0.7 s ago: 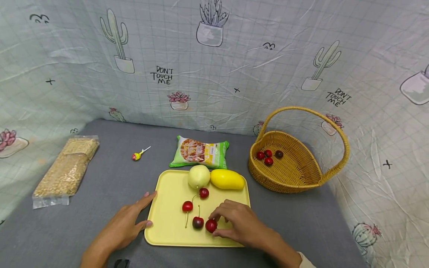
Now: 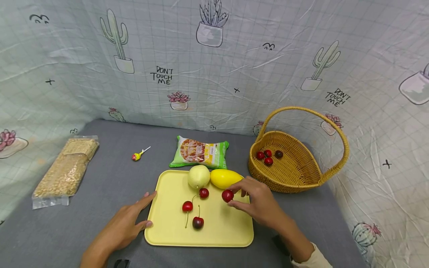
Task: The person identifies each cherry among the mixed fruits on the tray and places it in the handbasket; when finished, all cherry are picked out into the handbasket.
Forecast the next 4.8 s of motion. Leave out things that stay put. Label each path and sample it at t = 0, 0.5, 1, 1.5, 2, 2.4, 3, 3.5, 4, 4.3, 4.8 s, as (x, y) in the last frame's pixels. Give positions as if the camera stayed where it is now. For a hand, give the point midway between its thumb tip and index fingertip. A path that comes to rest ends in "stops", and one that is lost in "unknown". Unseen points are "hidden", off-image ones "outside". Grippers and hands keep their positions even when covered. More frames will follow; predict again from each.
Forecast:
red cherry: (228, 196) (245, 173) (259, 158) (270, 149) (279, 142) (281, 149) (279, 156) stops
right hand: (226, 199) (246, 177) (260, 161) (270, 151) (278, 142) (281, 149) (277, 158) (277, 157) (278, 146) (277, 143) (255, 153)

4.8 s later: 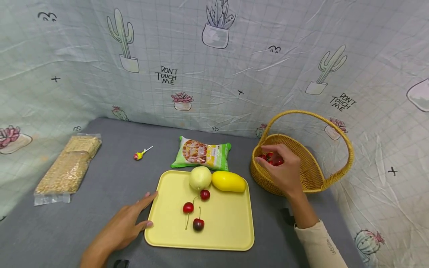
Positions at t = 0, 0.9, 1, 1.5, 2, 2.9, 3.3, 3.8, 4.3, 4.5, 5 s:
dark red cherry: (198, 225) (198, 225) (198, 225) (198, 225) (200, 226) (205, 210) (215, 192) (234, 173) (255, 161) (262, 160) (276, 159)
right hand: (258, 155) (214, 199) (210, 205) (198, 225) (197, 232) (202, 215) (212, 195) (232, 176) (253, 164) (260, 162) (275, 159)

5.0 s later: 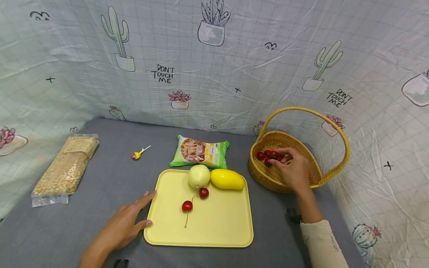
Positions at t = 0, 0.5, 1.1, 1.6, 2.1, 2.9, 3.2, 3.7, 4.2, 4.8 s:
dark red cherry: (273, 156) (276, 160) (275, 165) stops
right hand: (272, 156) (276, 162) (273, 166) (273, 161) (262, 158) (224, 181) (210, 190) (191, 202) (183, 209) (188, 218)

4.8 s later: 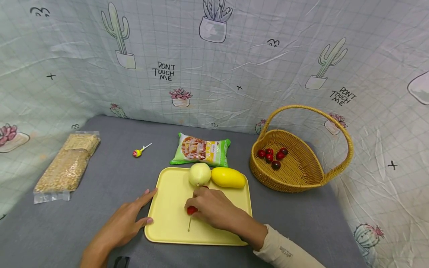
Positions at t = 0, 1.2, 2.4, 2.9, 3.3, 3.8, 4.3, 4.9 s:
bright red cherry: (192, 210) (213, 185) (260, 157) (274, 154) (283, 151) (286, 149) (287, 156) (285, 159)
right hand: (188, 216) (208, 188) (257, 158) (272, 154) (280, 150) (284, 148) (284, 156) (283, 156)

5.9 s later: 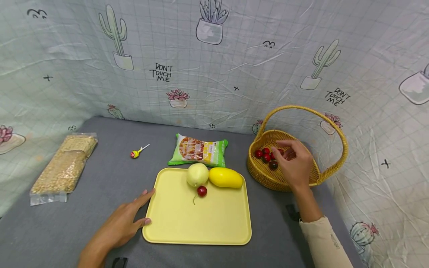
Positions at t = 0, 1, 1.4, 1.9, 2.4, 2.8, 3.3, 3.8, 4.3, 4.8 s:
deep red cherry: (202, 191) (202, 191) (202, 191) (202, 191) (202, 193) (208, 199) (214, 199) (222, 183) (240, 164) (259, 154)
right hand: (274, 145) (228, 170) (211, 184) (201, 197) (200, 200) (204, 204) (209, 204) (218, 186) (236, 167) (257, 155)

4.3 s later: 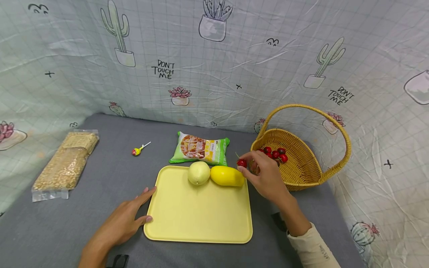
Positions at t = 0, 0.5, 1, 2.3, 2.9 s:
deep red cherry: (242, 163) (261, 153) (279, 151) hidden hidden
right hand: (238, 165) (260, 153) (278, 149) (282, 163) (286, 156)

